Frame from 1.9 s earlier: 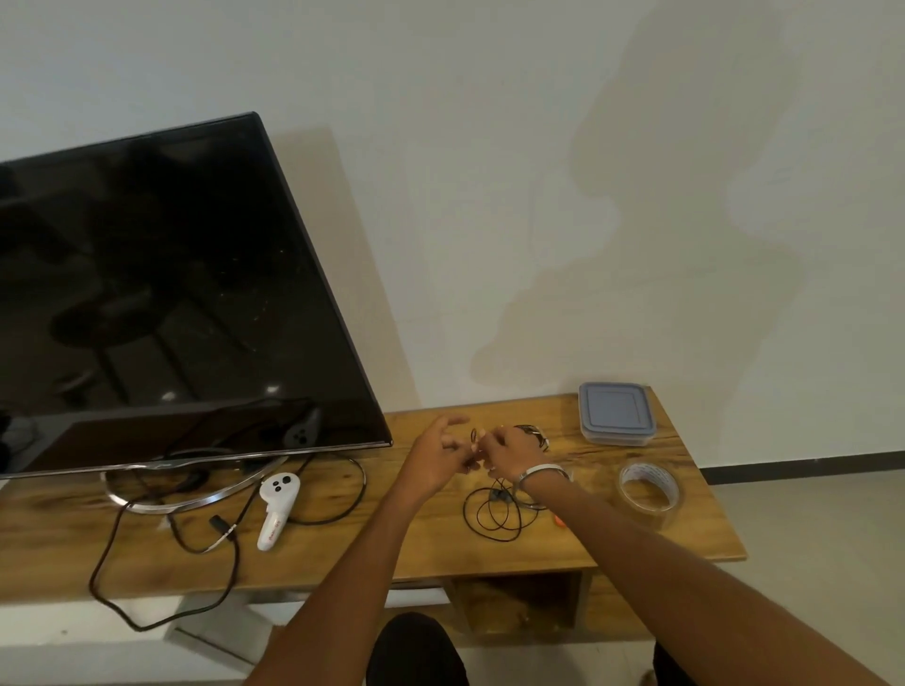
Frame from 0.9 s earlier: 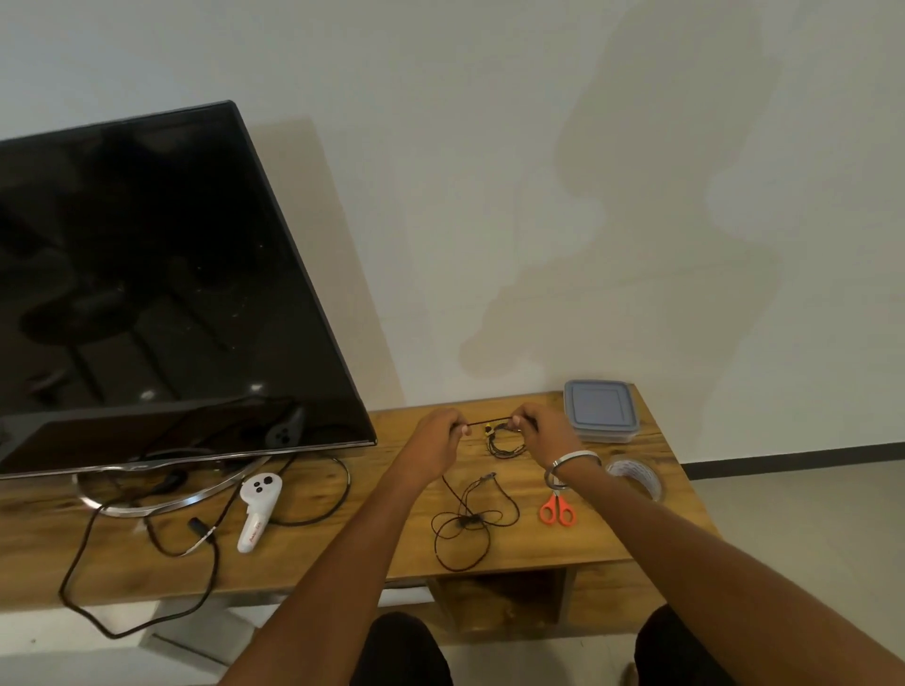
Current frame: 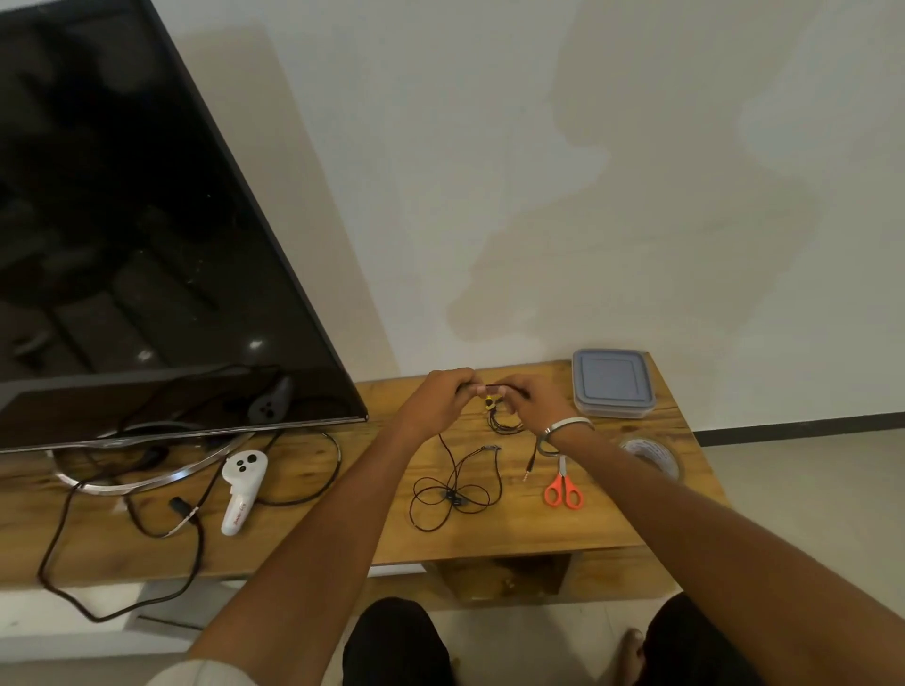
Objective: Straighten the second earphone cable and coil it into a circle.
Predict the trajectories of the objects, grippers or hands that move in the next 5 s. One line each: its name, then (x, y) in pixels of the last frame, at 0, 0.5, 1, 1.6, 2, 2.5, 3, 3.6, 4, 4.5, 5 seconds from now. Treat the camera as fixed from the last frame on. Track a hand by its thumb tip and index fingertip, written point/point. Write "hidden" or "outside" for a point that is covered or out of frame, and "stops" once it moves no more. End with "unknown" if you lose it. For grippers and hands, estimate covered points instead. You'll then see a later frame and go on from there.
black earphone cable: (454, 481) (444, 478) (446, 467) (451, 443) (449, 432) (495, 384) (485, 394) (495, 390) (484, 385) (490, 398) (490, 392)
left hand: (482, 385)/(482, 395) (478, 395)/(480, 406) (469, 389)/(471, 400) (489, 381)/(490, 391) (470, 386)/(472, 398) (472, 384)/(473, 399) (485, 391)/(484, 404) (484, 388)/(484, 403) (465, 405)/(469, 409) (472, 398)/(477, 410) (475, 401)/(479, 413)
right hand: (502, 387)/(492, 389) (512, 413)/(503, 399) (520, 380)/(512, 387) (494, 391)/(484, 385) (522, 373)/(513, 381) (523, 400)/(517, 382) (501, 384)/(493, 390) (506, 405)/(496, 388) (516, 367)/(504, 373) (510, 412)/(503, 386) (508, 376)/(500, 387)

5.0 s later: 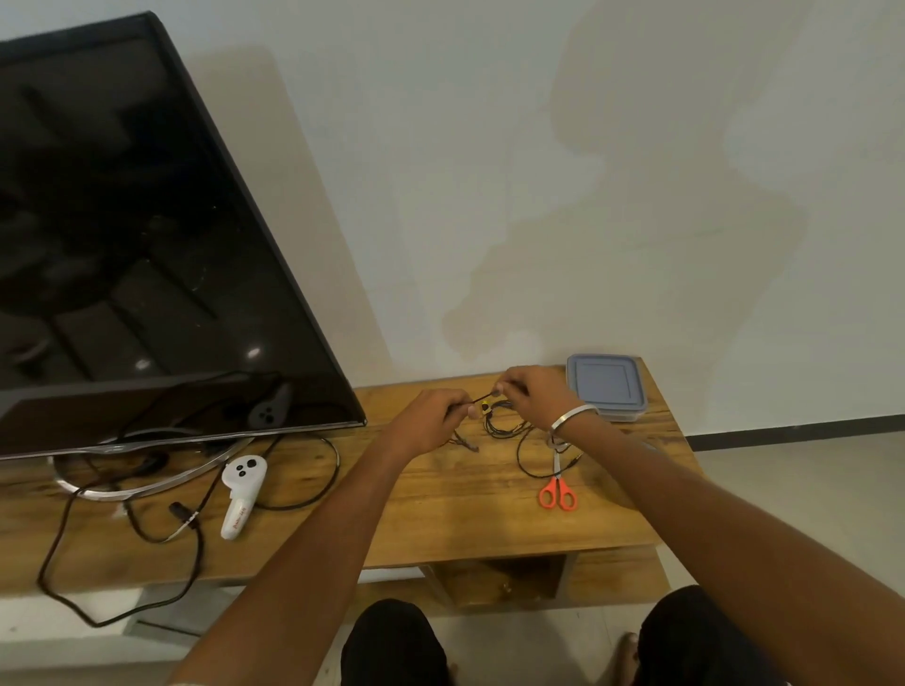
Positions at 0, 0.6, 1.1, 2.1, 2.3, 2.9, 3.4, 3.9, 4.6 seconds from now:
black earphone cable: (485, 396) (510, 447) (492, 394) (518, 444) (518, 442) (518, 449) (518, 443) stops
left hand: (470, 405)/(475, 417) (479, 404)/(475, 419) (473, 408)/(470, 417) (495, 406)/(504, 389) (479, 398)/(487, 407) (481, 388)/(486, 400) (482, 399)/(482, 405) (464, 418)/(473, 405) (448, 393)/(462, 399)
right hand: (502, 380)/(495, 391) (486, 405)/(481, 412) (519, 379)/(510, 387) (502, 383)/(496, 390) (522, 369)/(512, 377) (488, 405)/(478, 388) (511, 370)/(503, 379) (528, 362)/(516, 373) (558, 373)/(550, 382)

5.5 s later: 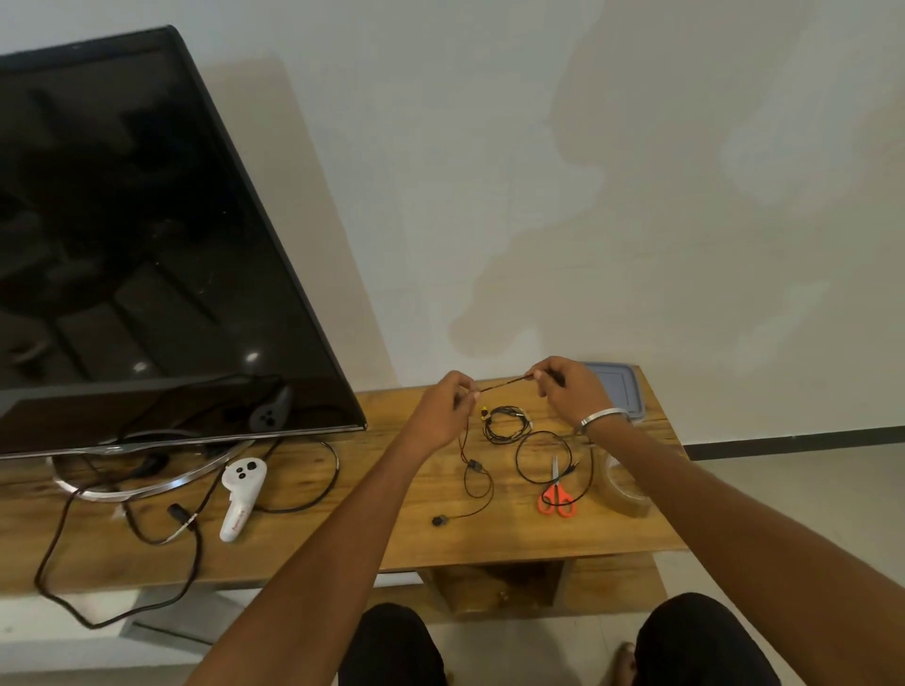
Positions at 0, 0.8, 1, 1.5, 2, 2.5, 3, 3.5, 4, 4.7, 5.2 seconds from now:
black earphone cable: (518, 450) (521, 455) (533, 479) (538, 481) (545, 481) (546, 477) (557, 476) (555, 477) (554, 477) (539, 477) (538, 492)
left hand: (477, 391)/(475, 393) (477, 398)/(479, 397) (474, 399)/(477, 406) (492, 402)/(494, 409) (474, 408)/(477, 424) (484, 407)/(482, 424) (481, 409)/(485, 428) (474, 415)/(474, 435) (468, 421)/(470, 440) (470, 386)/(486, 401) (483, 415)/(489, 431)
right hand: (540, 369)/(529, 375) (519, 388)/(510, 385) (527, 406)/(516, 399) (503, 395)/(498, 403) (534, 411)/(529, 415) (500, 407)/(493, 415) (509, 418)/(499, 407) (506, 401)/(499, 412) (519, 388)/(509, 398) (515, 419)/(506, 430) (480, 459)/(476, 476)

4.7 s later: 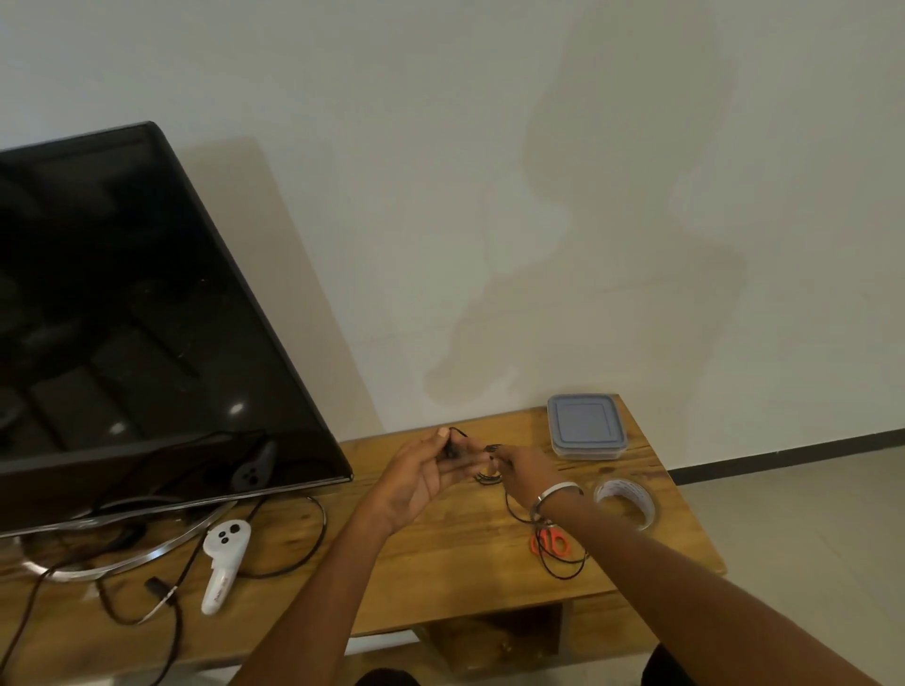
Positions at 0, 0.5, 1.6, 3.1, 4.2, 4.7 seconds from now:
black earphone cable: (526, 518) (526, 534) (510, 510) (507, 491) (467, 458) (461, 469)
left hand: (451, 431)/(467, 445) (465, 459)/(473, 475) (464, 443)/(469, 463) (471, 470)/(479, 494) (454, 421)/(467, 436) (461, 454)/(468, 464)
right hand: (499, 460)/(491, 471) (466, 504)/(463, 522) (494, 460)/(483, 465) (484, 451)/(479, 465) (470, 483)/(463, 498) (478, 476)/(472, 489)

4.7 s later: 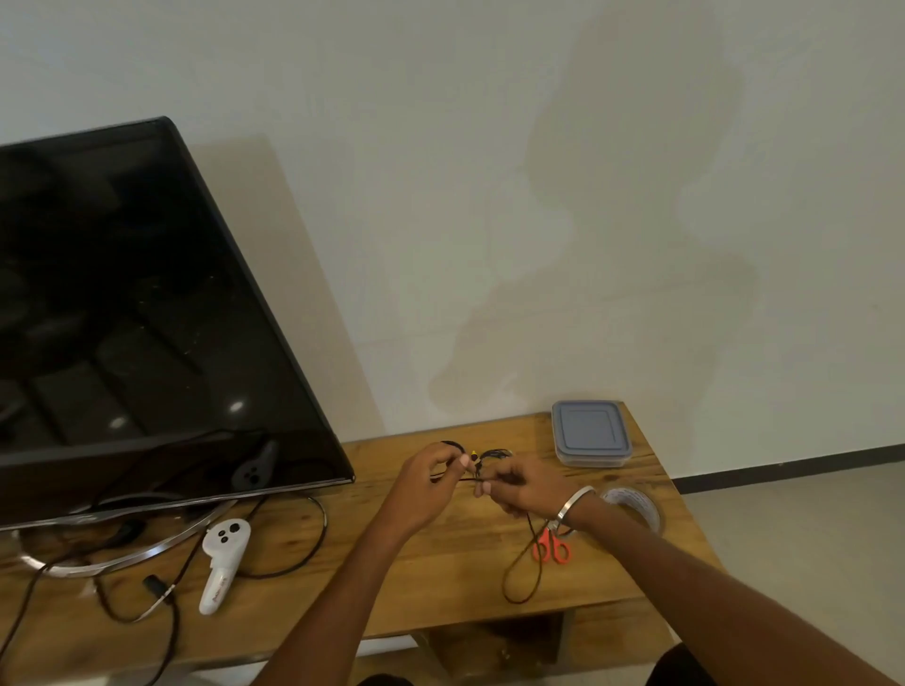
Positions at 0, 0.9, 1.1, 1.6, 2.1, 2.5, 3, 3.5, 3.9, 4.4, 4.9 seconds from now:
black earphone cable: (467, 474) (482, 471) (476, 458) (467, 464) (477, 482) (477, 487) (471, 463) (463, 450) (460, 448) (456, 443) (470, 440)
left hand: (466, 459)/(473, 468) (483, 442)/(493, 462) (473, 428)/(488, 444) (478, 460)/(485, 475) (477, 477)/(484, 503) (484, 470)/(491, 499) (468, 434)/(483, 455) (458, 435)/(482, 432) (459, 434)/(483, 436) (452, 428)/(482, 425) (464, 430)/(495, 428)
right hand: (483, 481)/(477, 494) (500, 460)/(493, 469) (486, 478)/(482, 491) (477, 493)/(466, 503) (496, 462)/(491, 470) (498, 458)/(494, 459) (493, 467)/(479, 471) (472, 487)/(470, 461) (461, 487)/(464, 460) (460, 475)/(456, 474) (460, 460)/(468, 468)

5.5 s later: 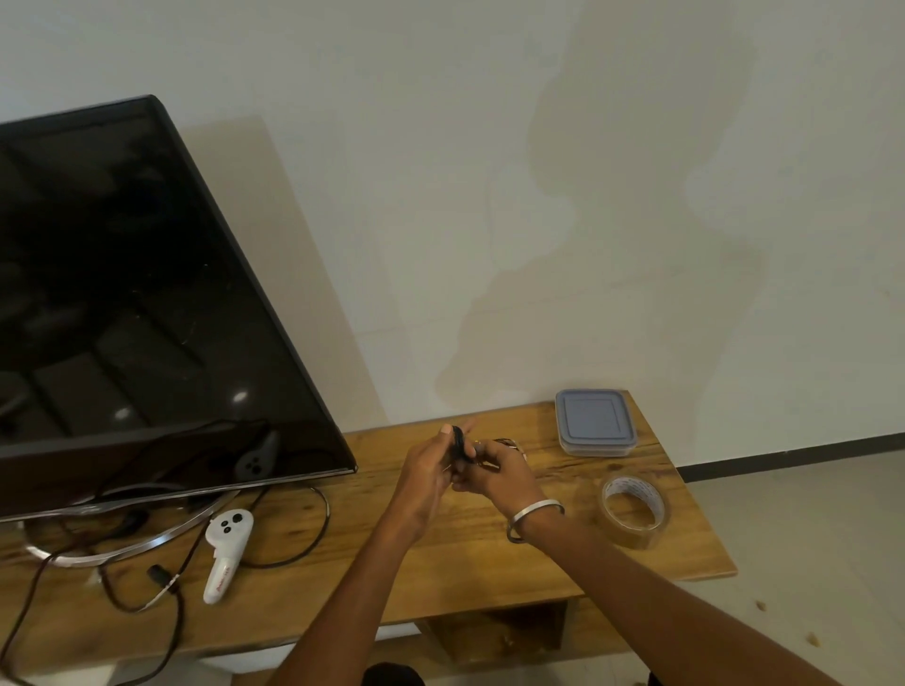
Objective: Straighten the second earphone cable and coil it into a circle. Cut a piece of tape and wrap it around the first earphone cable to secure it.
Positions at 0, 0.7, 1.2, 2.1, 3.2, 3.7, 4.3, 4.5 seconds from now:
black earphone cable: (461, 447) (440, 460) (440, 473) (449, 466) (446, 482) stops
roll of brown tape: (632, 511) (632, 511) (632, 511) (632, 511) (628, 509) (628, 500) (611, 507) (611, 514)
left hand: (451, 424)/(478, 453) (418, 461)/(442, 475) (419, 480)/(424, 489) (455, 474)/(447, 470) (594, 503)/(586, 490) (589, 485)/(581, 464) (590, 479)/(601, 468) (592, 490)/(593, 470)
right hand: (459, 470)/(458, 463) (450, 486)/(448, 479) (455, 499)/(447, 499) (496, 491)/(486, 480) (624, 492)/(616, 473) (631, 490)/(619, 473) (606, 500)/(592, 481) (614, 505)/(598, 489)

